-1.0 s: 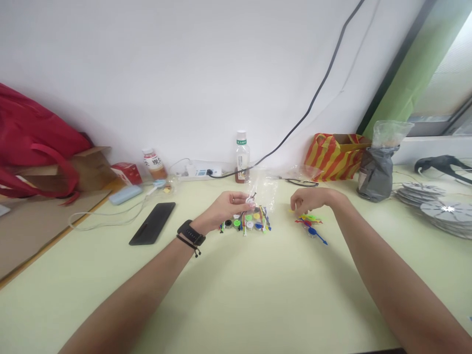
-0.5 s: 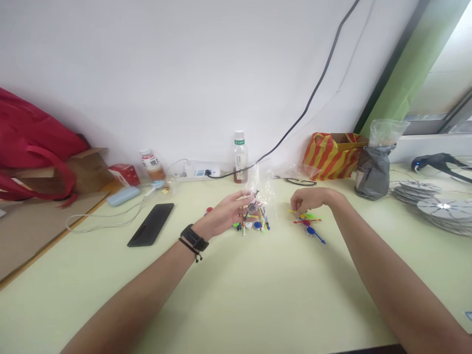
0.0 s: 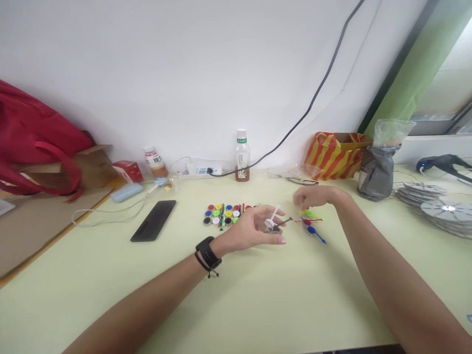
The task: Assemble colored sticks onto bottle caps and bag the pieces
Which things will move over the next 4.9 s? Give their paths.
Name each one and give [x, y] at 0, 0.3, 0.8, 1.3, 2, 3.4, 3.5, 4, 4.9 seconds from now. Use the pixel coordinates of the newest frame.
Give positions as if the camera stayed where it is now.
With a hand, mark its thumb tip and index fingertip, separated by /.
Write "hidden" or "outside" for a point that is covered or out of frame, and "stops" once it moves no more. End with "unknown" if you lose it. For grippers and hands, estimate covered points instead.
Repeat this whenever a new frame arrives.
clear plastic bag with pieces: [274, 216] [277, 226] [258, 216] [254, 209] [254, 209] [252, 196] [251, 196] [256, 203] [263, 221]
left hand: [289, 252]/[289, 226] [288, 263]/[288, 244] [269, 239]/[265, 223] [260, 232]/[259, 217] [262, 240]/[259, 209] [260, 226]/[259, 219] [261, 227]/[258, 220] [256, 225]/[256, 209] [268, 251]/[266, 234]
right hand: [303, 212]/[300, 209] [305, 208]/[301, 206] [293, 204]/[292, 201] [273, 221]/[261, 208] [268, 202]/[267, 203] [268, 180]/[266, 176] [265, 179]/[264, 176] [268, 183]/[264, 178] unknown

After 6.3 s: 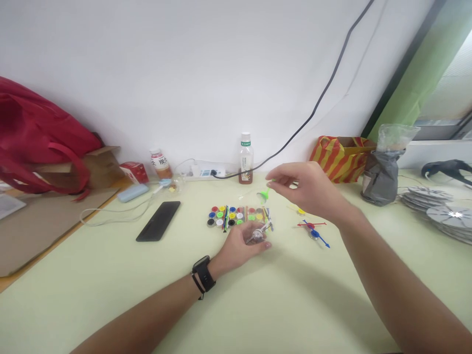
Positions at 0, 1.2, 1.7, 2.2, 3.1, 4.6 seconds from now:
green cap with stick: [264, 195] [269, 230] [269, 237] [270, 238] [268, 232] [268, 236]
yellow cap with stick: [301, 211] [301, 211] [301, 211] [301, 197] [268, 206] [260, 231]
red cap with stick: [310, 226] [310, 226] [310, 226] [310, 226] [310, 226] [311, 215]
blue cap with stick: [315, 233] [315, 233] [315, 233] [315, 233] [315, 233] [313, 221]
left hand: [272, 245]/[267, 230] [275, 248]/[272, 232] [275, 250]/[271, 233] [276, 256]/[271, 231] [274, 246]/[266, 226] [275, 250]/[270, 227]
right hand: [270, 184]/[269, 186] [277, 210]/[268, 218] [291, 195]/[293, 194] [299, 194]/[296, 191] [263, 194]/[265, 194] [310, 215]/[308, 213]

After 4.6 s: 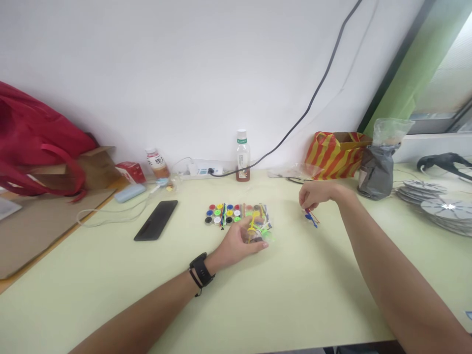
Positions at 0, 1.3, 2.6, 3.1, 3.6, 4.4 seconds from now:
red cap with stick: [308, 210] [301, 178] [269, 192] [267, 198] [264, 192] [267, 209]
blue cap with stick: [309, 216] [296, 186] [266, 202] [265, 209] [261, 219] [266, 232]
left hand: [271, 246]/[266, 224] [270, 247]/[268, 225] [270, 247]/[268, 223] [271, 246]/[268, 228] [274, 245]/[274, 233] [270, 237]/[268, 229]
right hand: [306, 210]/[305, 209] [305, 178]/[305, 178] [276, 186]/[272, 188] [272, 188]/[266, 190] [274, 183]/[266, 188] [276, 196]/[272, 201]

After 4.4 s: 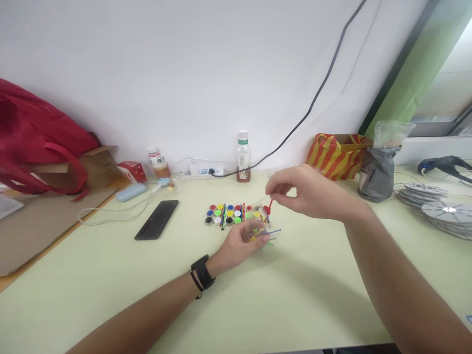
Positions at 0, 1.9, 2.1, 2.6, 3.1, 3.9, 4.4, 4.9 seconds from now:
clear plastic bag with pieces: [260, 224] [260, 227] [261, 226] [260, 228] [262, 228] [264, 242] [261, 228] [262, 226]
red cap with stick: [268, 209] [265, 236] [265, 234] [264, 232] hidden hidden [273, 192] [265, 179]
blue cap with stick: [267, 233] [265, 226] [269, 216] [269, 217] [270, 230] [268, 232] [267, 233] [265, 233]
left hand: [271, 238]/[269, 230] [275, 246]/[271, 230] [275, 248]/[272, 229] [274, 246]/[271, 232] [274, 247]/[272, 230] [274, 241]/[271, 239] [274, 245]/[273, 232] [273, 243]/[269, 231]
right hand: [278, 197]/[274, 202] [267, 236]/[274, 231] [274, 212]/[271, 217] [275, 199]/[266, 203] [277, 217]/[267, 223] [265, 236]/[264, 246] [275, 181]/[285, 182] [278, 170]/[273, 166]

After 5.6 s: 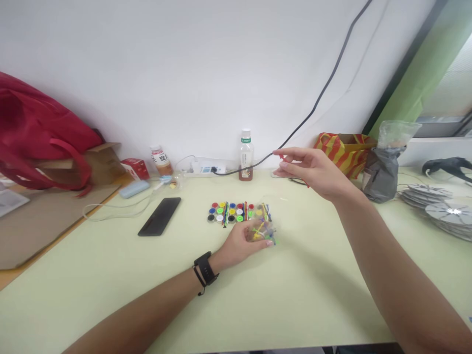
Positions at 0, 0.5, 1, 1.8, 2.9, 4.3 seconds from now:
red cap with stick: [281, 154] [282, 163] [277, 183] [279, 199] [277, 189] [267, 208]
right hand: [281, 164]/[276, 155] [274, 164]/[279, 173] [273, 182]/[272, 186] [274, 195]/[285, 204] [277, 197]/[269, 198] [277, 211]/[273, 217]

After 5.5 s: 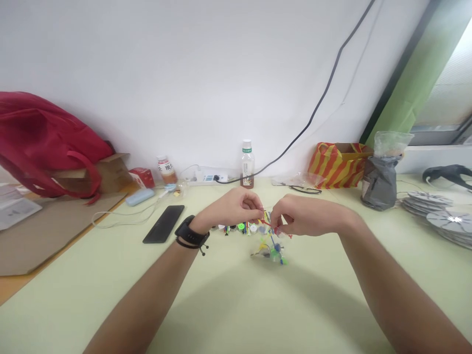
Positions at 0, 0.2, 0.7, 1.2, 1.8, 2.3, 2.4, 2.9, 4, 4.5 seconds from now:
clear plastic bag with pieces: [268, 243] [269, 244] [264, 254] [259, 261] [256, 218] [259, 249] [259, 261] [263, 255] [262, 270] [260, 271]
green cap with stick: [276, 257] [274, 258] [269, 266] [263, 273] [260, 231] [265, 262] [269, 279] [269, 270] [269, 284] [268, 286]
yellow cap with stick: [263, 248] [262, 248] [257, 255] [250, 263] [246, 219] [249, 255] [251, 264] [252, 261] [253, 273] [251, 274]
red cap with stick: [272, 226] [274, 233] [271, 241] [262, 253] [256, 214] [257, 247] [256, 258] [261, 252] [262, 265] [260, 268]
blue cap with stick: [277, 248] [276, 249] [272, 257] [265, 266] [262, 222] [266, 253] [266, 267] [270, 259] [271, 274] [270, 276]
left hand: [265, 218]/[264, 218] [262, 219]/[261, 219] [262, 229]/[263, 221] [255, 237]/[257, 235] [254, 200]/[255, 192] [263, 235]/[272, 227] [261, 239]/[268, 232] [256, 242]/[254, 239] [251, 260]/[250, 248] [249, 264]/[248, 262]
right hand: [288, 231]/[279, 238] [284, 235]/[278, 243] [281, 237]/[273, 250] [268, 234]/[259, 244] [271, 202]/[267, 204] [269, 229]/[258, 216] [272, 233]/[266, 201] [272, 236]/[269, 243] [267, 243]/[269, 250] [268, 244]/[268, 250]

